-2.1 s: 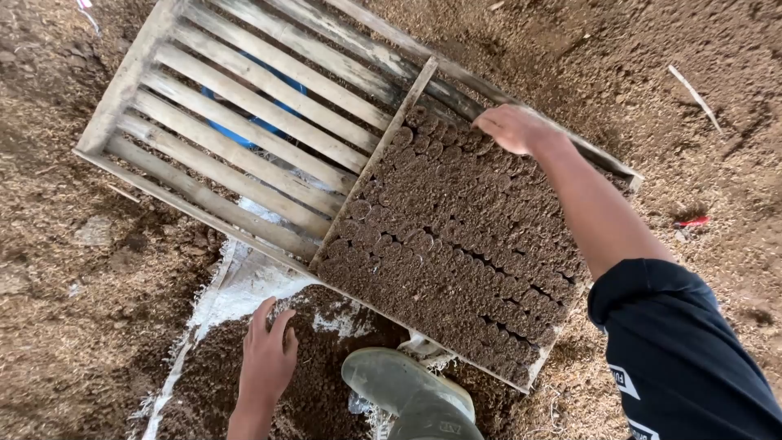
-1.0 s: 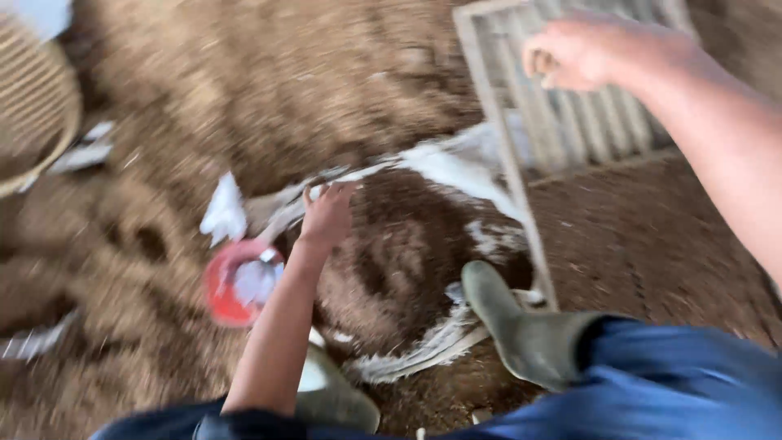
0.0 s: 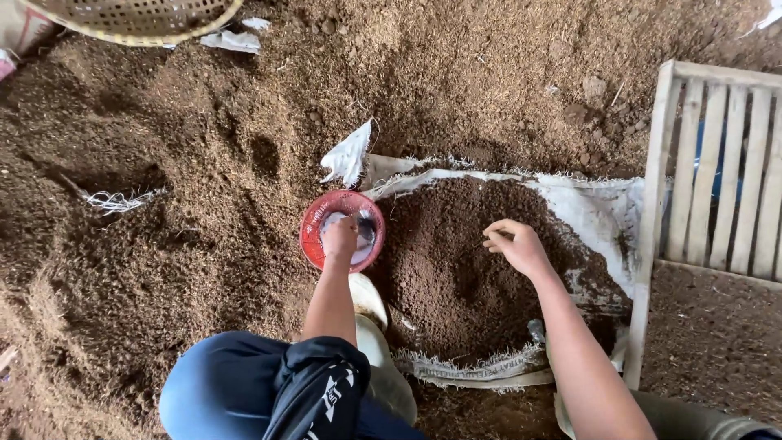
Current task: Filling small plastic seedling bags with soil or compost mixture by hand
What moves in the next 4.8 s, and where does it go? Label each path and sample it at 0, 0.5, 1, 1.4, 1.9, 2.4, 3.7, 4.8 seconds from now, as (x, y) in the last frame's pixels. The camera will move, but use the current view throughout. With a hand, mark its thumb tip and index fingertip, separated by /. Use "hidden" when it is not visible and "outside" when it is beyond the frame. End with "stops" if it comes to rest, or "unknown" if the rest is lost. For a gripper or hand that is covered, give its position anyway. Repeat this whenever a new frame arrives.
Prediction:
small clear plastic seedling bag: hidden (431, 215) (477, 210) (480, 203) (481, 204) (481, 210) (475, 213) (469, 219)
left hand: (355, 234)/(355, 229) (421, 211)/(423, 211) (462, 209)/(464, 210) (469, 205)/(469, 206) (474, 207)/(475, 203) (473, 205)/(474, 202) (465, 213)/(464, 208) (461, 217)/(467, 213)
right hand: (492, 236)/(487, 233) (433, 231)/(440, 214) (487, 207)/(484, 206) (476, 219)/(485, 207) (491, 209)/(489, 203) (488, 210)/(488, 206) (482, 215)/(486, 213) (472, 223)/(472, 222)

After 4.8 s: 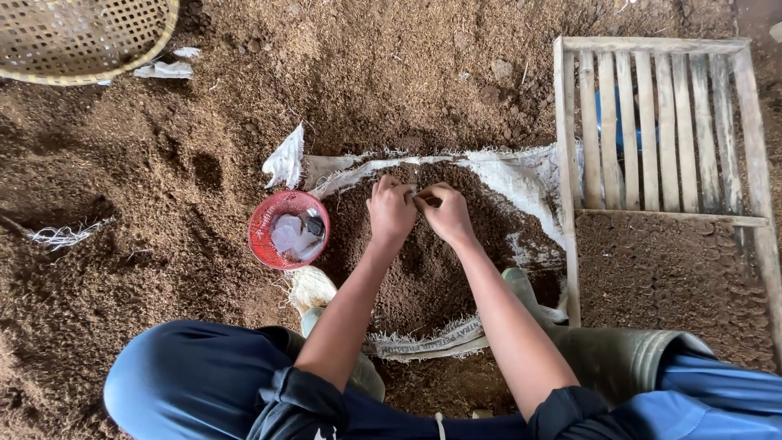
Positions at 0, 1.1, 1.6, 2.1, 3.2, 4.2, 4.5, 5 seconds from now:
small clear plastic seedling bag: (414, 197) (397, 204) (403, 212) (403, 211) (406, 206) (389, 212) (392, 213) (398, 211)
left hand: (406, 195)/(412, 191) (394, 206)/(395, 202) (398, 213)/(398, 210) (396, 214)/(395, 214) (402, 213)/(399, 214) (388, 218)/(384, 208) (391, 217)/(389, 210) (392, 218)/(393, 214)
right hand: (416, 200)/(417, 199) (402, 229)/(408, 235) (434, 141)/(426, 159) (430, 137)/(422, 163) (407, 211)/(405, 204) (394, 260)/(402, 244) (418, 196)/(410, 210) (431, 141)/(423, 167)

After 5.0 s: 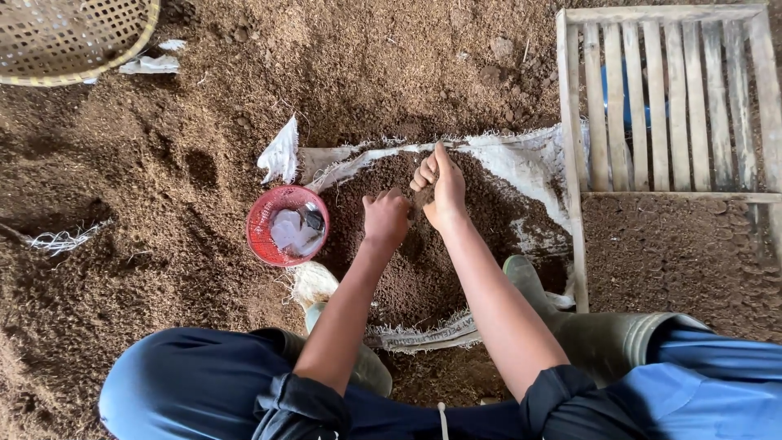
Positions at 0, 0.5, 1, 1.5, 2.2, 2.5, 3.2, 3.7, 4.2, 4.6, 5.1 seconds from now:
small clear plastic seedling bag: (409, 211) (410, 212) (414, 209) (391, 204) (395, 203) (398, 206) (400, 204) (407, 205) (393, 207) stops
left hand: (403, 219)/(404, 215) (407, 223)/(403, 216) (408, 217)/(405, 216) (379, 206)/(380, 203) (392, 214)/(384, 204) (393, 215)/(390, 207) (391, 211)/(394, 210) (405, 210)/(398, 210) (385, 207)/(386, 203) (387, 214)/(386, 205) (388, 210)/(390, 208)
right hand: (442, 141)/(434, 170) (436, 148)/(430, 169) (403, 211)/(409, 203) (402, 221)/(394, 214) (420, 207)/(422, 209) (422, 144)/(419, 164) (395, 159)/(399, 171) (401, 210)/(396, 203) (400, 243)/(405, 220) (404, 226)/(410, 229) (414, 147)/(405, 169)

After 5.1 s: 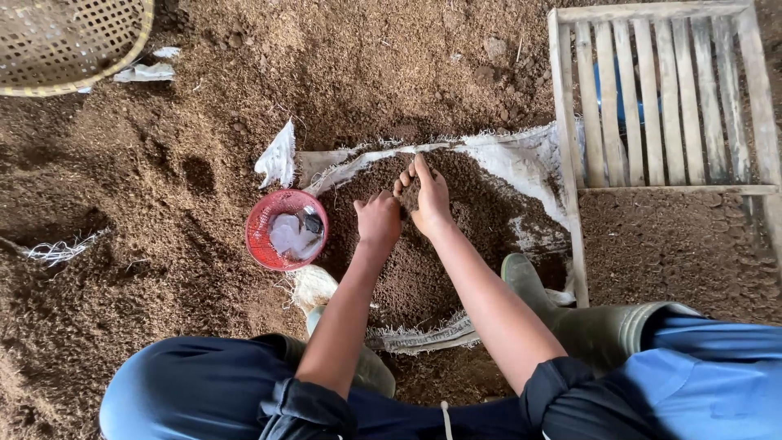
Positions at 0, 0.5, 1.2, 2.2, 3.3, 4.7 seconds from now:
left hand: (392, 217)/(394, 214) (390, 218)/(394, 215) (400, 204)/(400, 199) (401, 210)/(402, 215) stops
right hand: (421, 153)/(412, 175) (405, 199)/(398, 195) (413, 202)/(414, 201) (406, 207)/(403, 204) stops

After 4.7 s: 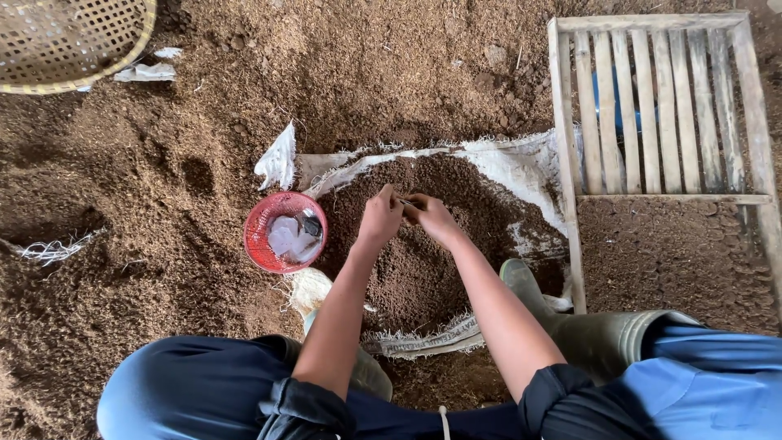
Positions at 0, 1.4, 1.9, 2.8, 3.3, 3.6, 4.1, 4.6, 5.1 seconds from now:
left hand: (396, 204)/(397, 209) (407, 209)/(401, 188) (414, 211)/(405, 192) (420, 212)/(412, 192) (425, 218)/(418, 196) (424, 216)/(418, 193) (419, 215)/(412, 190) (415, 215)/(411, 192) (412, 211)/(409, 191)
right hand: (400, 206)/(403, 203) (408, 189)/(413, 182) (423, 179)/(420, 175) (464, 152)/(458, 172) (459, 129)/(453, 159) (452, 131)/(444, 157) (425, 199)/(420, 192) (423, 203)/(417, 194) (414, 192)/(418, 189)

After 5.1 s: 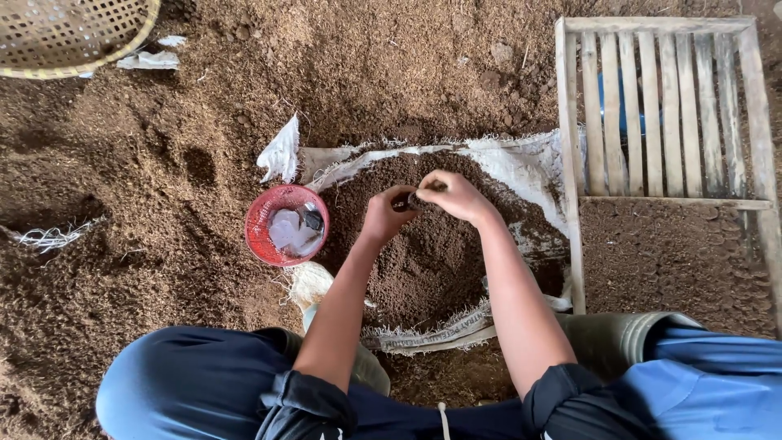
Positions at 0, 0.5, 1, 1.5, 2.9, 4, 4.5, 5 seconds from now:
right hand: (419, 193)/(423, 190) (428, 190)/(428, 191) (422, 264)/(422, 258) (477, 128)/(465, 149) (419, 193)/(423, 187) (443, 244)/(460, 236) (461, 141)/(450, 164) (412, 166)/(422, 160)

